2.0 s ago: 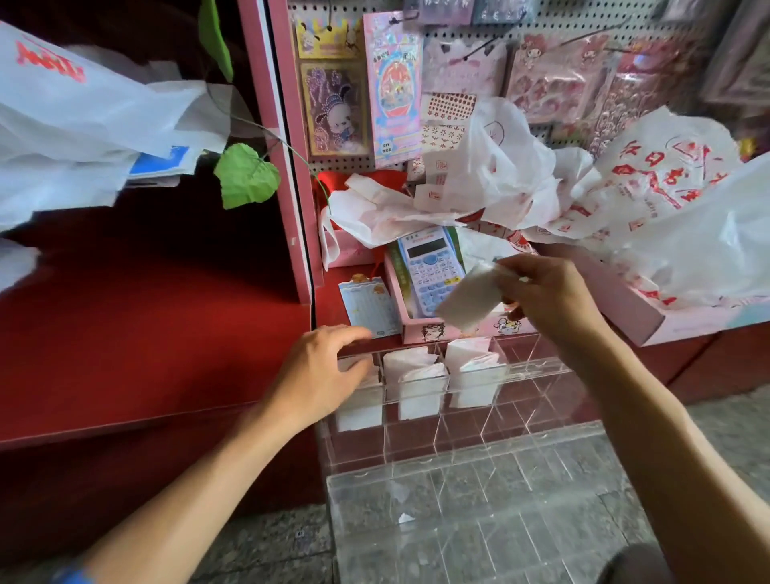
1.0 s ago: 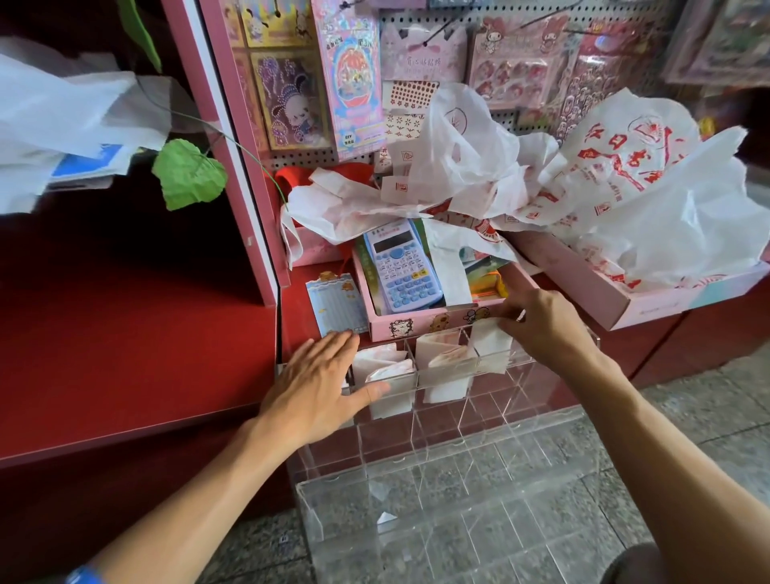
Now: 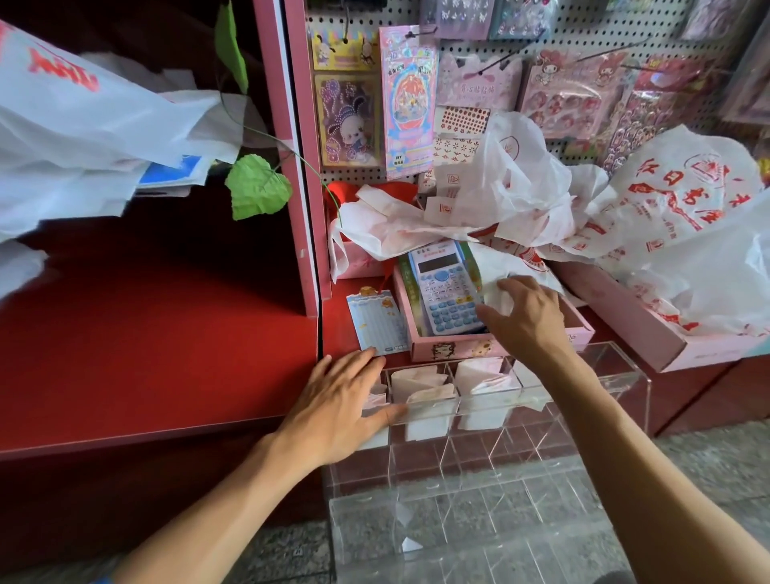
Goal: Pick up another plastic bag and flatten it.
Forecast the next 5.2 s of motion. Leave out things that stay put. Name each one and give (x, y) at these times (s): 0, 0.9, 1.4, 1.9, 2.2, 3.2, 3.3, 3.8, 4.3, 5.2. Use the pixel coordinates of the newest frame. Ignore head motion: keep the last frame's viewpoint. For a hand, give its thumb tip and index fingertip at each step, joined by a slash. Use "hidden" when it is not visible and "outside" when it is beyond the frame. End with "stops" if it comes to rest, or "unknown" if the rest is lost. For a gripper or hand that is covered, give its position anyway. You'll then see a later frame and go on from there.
white plastic bag with red print: (508, 271) (423, 337) (303, 461) (288, 455) (248, 459) (229, 454) (229, 453) (207, 423) (177, 377) (174, 356)
left hand: (406, 405)/(383, 348) (345, 311)/(384, 337) (260, 410)/(233, 413) (136, 410)/(138, 412) (72, 398)/(81, 408) (89, 419)/(72, 338) (88, 411)/(77, 326) (162, 394)/(167, 404) (161, 396)/(167, 367) (69, 403)/(79, 402)
right hand: (476, 303)/(494, 284) (325, 441)/(307, 392) (322, 401)/(308, 336) (278, 392)/(278, 396) (230, 395)/(228, 403) (256, 409)/(260, 384) (257, 407)/(261, 382) (252, 366)/(272, 330) (221, 410)/(225, 382) (265, 380)/(283, 388)

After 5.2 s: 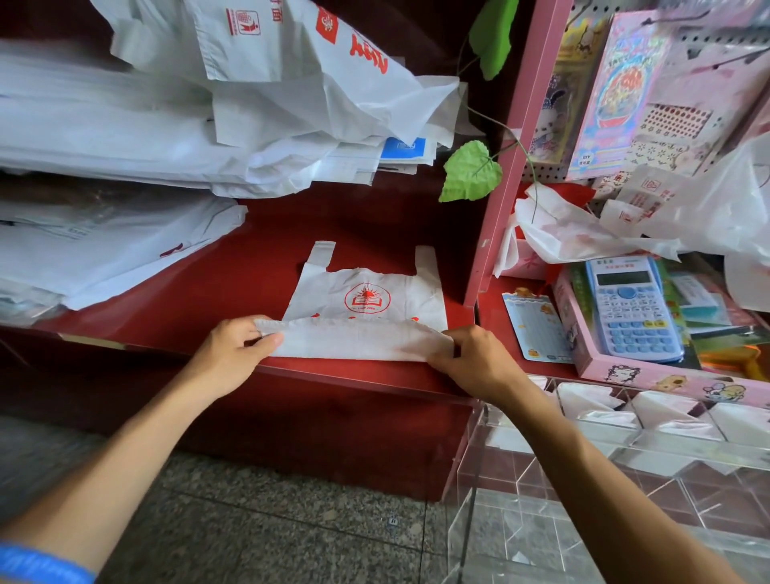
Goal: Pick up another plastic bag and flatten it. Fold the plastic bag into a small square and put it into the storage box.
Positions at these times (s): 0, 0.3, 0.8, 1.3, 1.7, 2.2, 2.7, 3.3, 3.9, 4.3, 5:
white plastic bag with red print: (365, 315) (361, 316) (364, 317) (362, 320) (363, 318) (363, 316) (358, 312) (358, 320) (363, 322) (361, 340) (362, 325)
left hand: (279, 335)/(288, 336) (288, 330)/(271, 350) (292, 326)/(274, 347) (278, 329)/(272, 345) (278, 329)/(271, 342) (352, 333)/(351, 329) (362, 345)/(377, 321) (357, 339)/(329, 306) (337, 349)/(301, 307) (281, 378)/(302, 328) (277, 340)/(286, 332)
right hand: (432, 356)/(451, 369) (431, 341)/(454, 361) (434, 336)/(454, 355) (433, 336)/(455, 356) (435, 332)/(457, 352) (399, 329)/(406, 347) (384, 337)/(379, 341) (378, 348)/(393, 310) (385, 364)/(407, 318) (412, 387)/(406, 335) (444, 341)/(438, 338)

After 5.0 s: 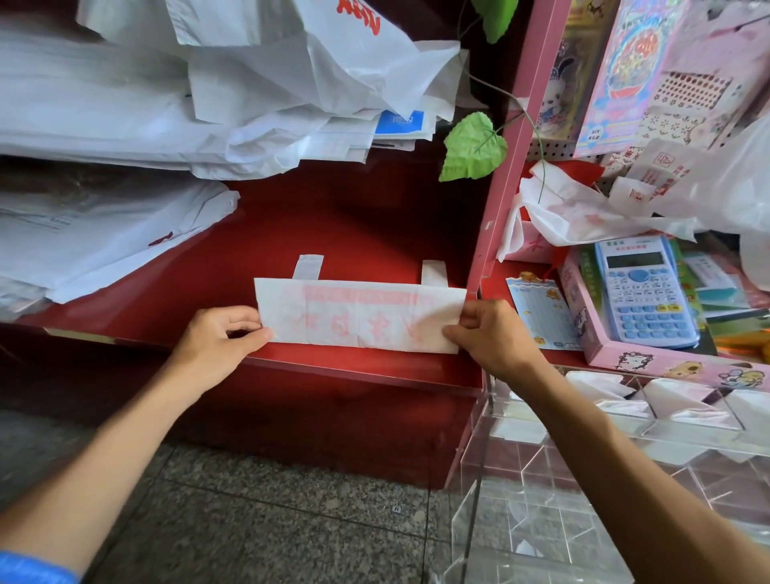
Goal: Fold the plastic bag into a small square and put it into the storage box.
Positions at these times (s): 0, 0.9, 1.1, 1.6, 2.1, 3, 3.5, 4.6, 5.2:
white plastic bag with red print: (360, 314) (357, 322) (361, 322) (364, 325) (352, 347) (365, 313) (360, 327) (344, 330) (378, 323)
left hand: (271, 332)/(280, 323) (277, 317)/(286, 315) (340, 322)/(345, 301) (348, 337)/(330, 293) (289, 379)/(310, 319) (286, 335)/(277, 307) (279, 359)/(295, 331) (252, 290)/(256, 298) (324, 337)/(295, 352)
right hand: (446, 330)/(440, 326) (440, 306)/(441, 292) (402, 335)/(382, 318) (387, 339)/(412, 299) (393, 388)/(417, 318) (448, 329)/(457, 316) (441, 353)/(430, 325) (459, 294)/(461, 296) (426, 329)/(414, 327)

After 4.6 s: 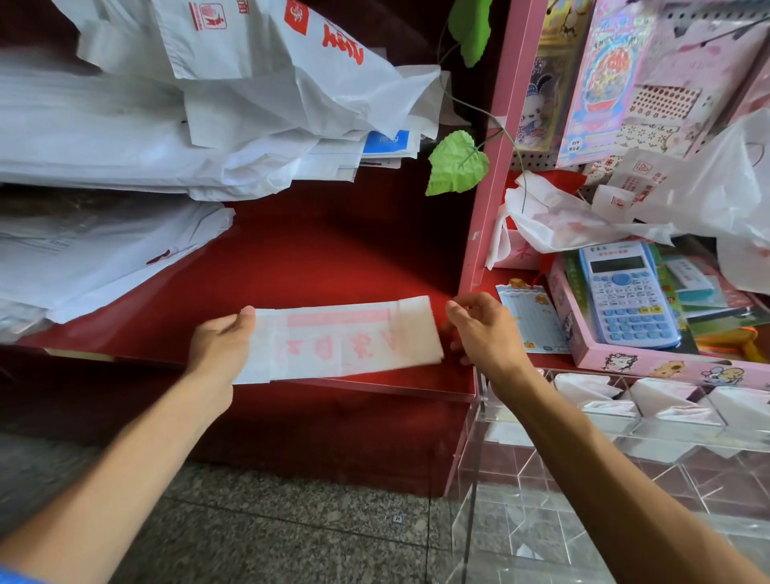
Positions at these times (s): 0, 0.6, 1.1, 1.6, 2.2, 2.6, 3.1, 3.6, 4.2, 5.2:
white plastic bag with red print: (339, 341) (371, 333) (367, 331) (370, 319) (370, 322) (373, 321) (368, 318) (375, 323) (376, 330) (377, 345)
left hand: (248, 305)/(252, 313) (320, 348)/(291, 364) (321, 386)/(337, 374) (341, 366)/(348, 357) (351, 358)/(355, 351) (356, 347)/(338, 334) (357, 352)/(354, 358) (363, 387)/(361, 340) (349, 354)/(346, 348) (353, 388)/(357, 361)
right hand: (449, 303)/(451, 304) (418, 338)/(406, 336) (376, 408)/(376, 368) (392, 351)/(397, 368) (394, 347)/(413, 364) (412, 344)/(414, 335) (412, 345)/(401, 342) (380, 373)/(397, 343) (406, 349)/(421, 361) (390, 395)/(385, 349)

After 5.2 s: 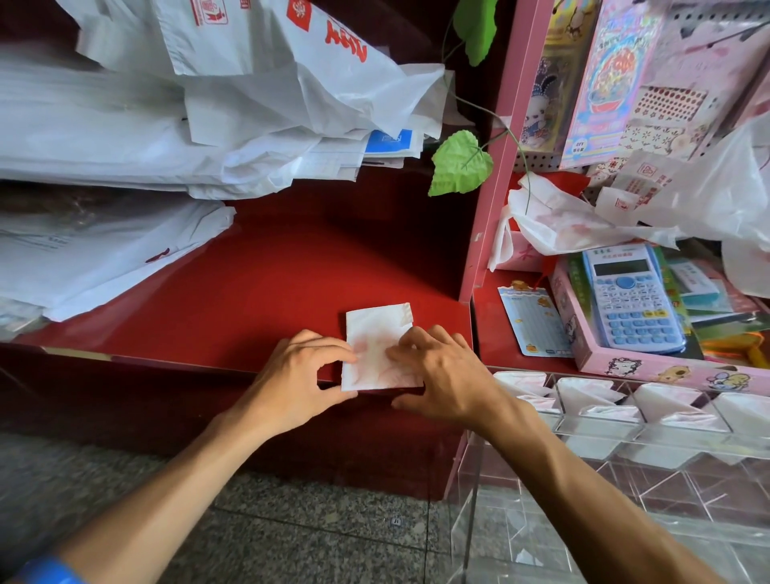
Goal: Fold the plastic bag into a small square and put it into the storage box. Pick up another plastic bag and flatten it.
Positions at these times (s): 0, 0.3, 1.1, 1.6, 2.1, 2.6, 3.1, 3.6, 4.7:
white plastic bag with red print: (378, 347) (380, 353) (383, 341) (384, 346) (384, 354) (389, 363) (453, 369) (649, 382) (762, 434)
left hand: (353, 390)/(357, 363) (347, 379)/(353, 375) (353, 356)/(342, 344) (356, 342)/(367, 342) (370, 363)/(385, 321) (389, 396)/(389, 329) (440, 366)/(437, 377) (578, 398)/(571, 357) (588, 433)/(548, 340)
right hand: (391, 397)/(386, 351) (405, 399)/(400, 369) (419, 344)/(422, 331) (417, 345)/(408, 337) (407, 369)/(389, 338) (391, 396)/(400, 342) (479, 376)/(463, 371) (702, 375)/(696, 372) outside/(766, 375)

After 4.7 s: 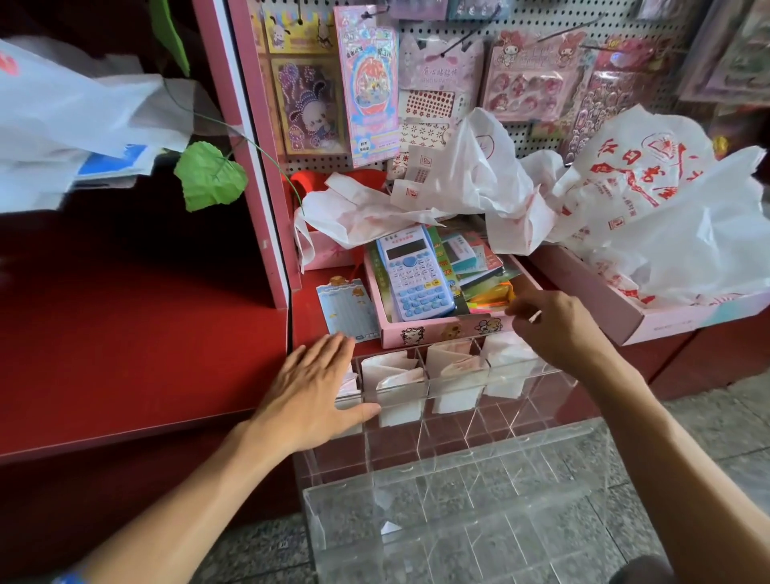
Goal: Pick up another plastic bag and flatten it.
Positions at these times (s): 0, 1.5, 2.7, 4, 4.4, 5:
white plastic bag with red print: (355, 213) (357, 241) (250, 425) outside outside (138, 449)
left hand: (380, 404)/(351, 328) (307, 350)/(289, 319) (188, 366)/(149, 315) outside outside outside
right hand: (520, 322)/(506, 316) (354, 313)/(355, 295) (190, 399)/(190, 377) outside outside (126, 352)/(133, 370)

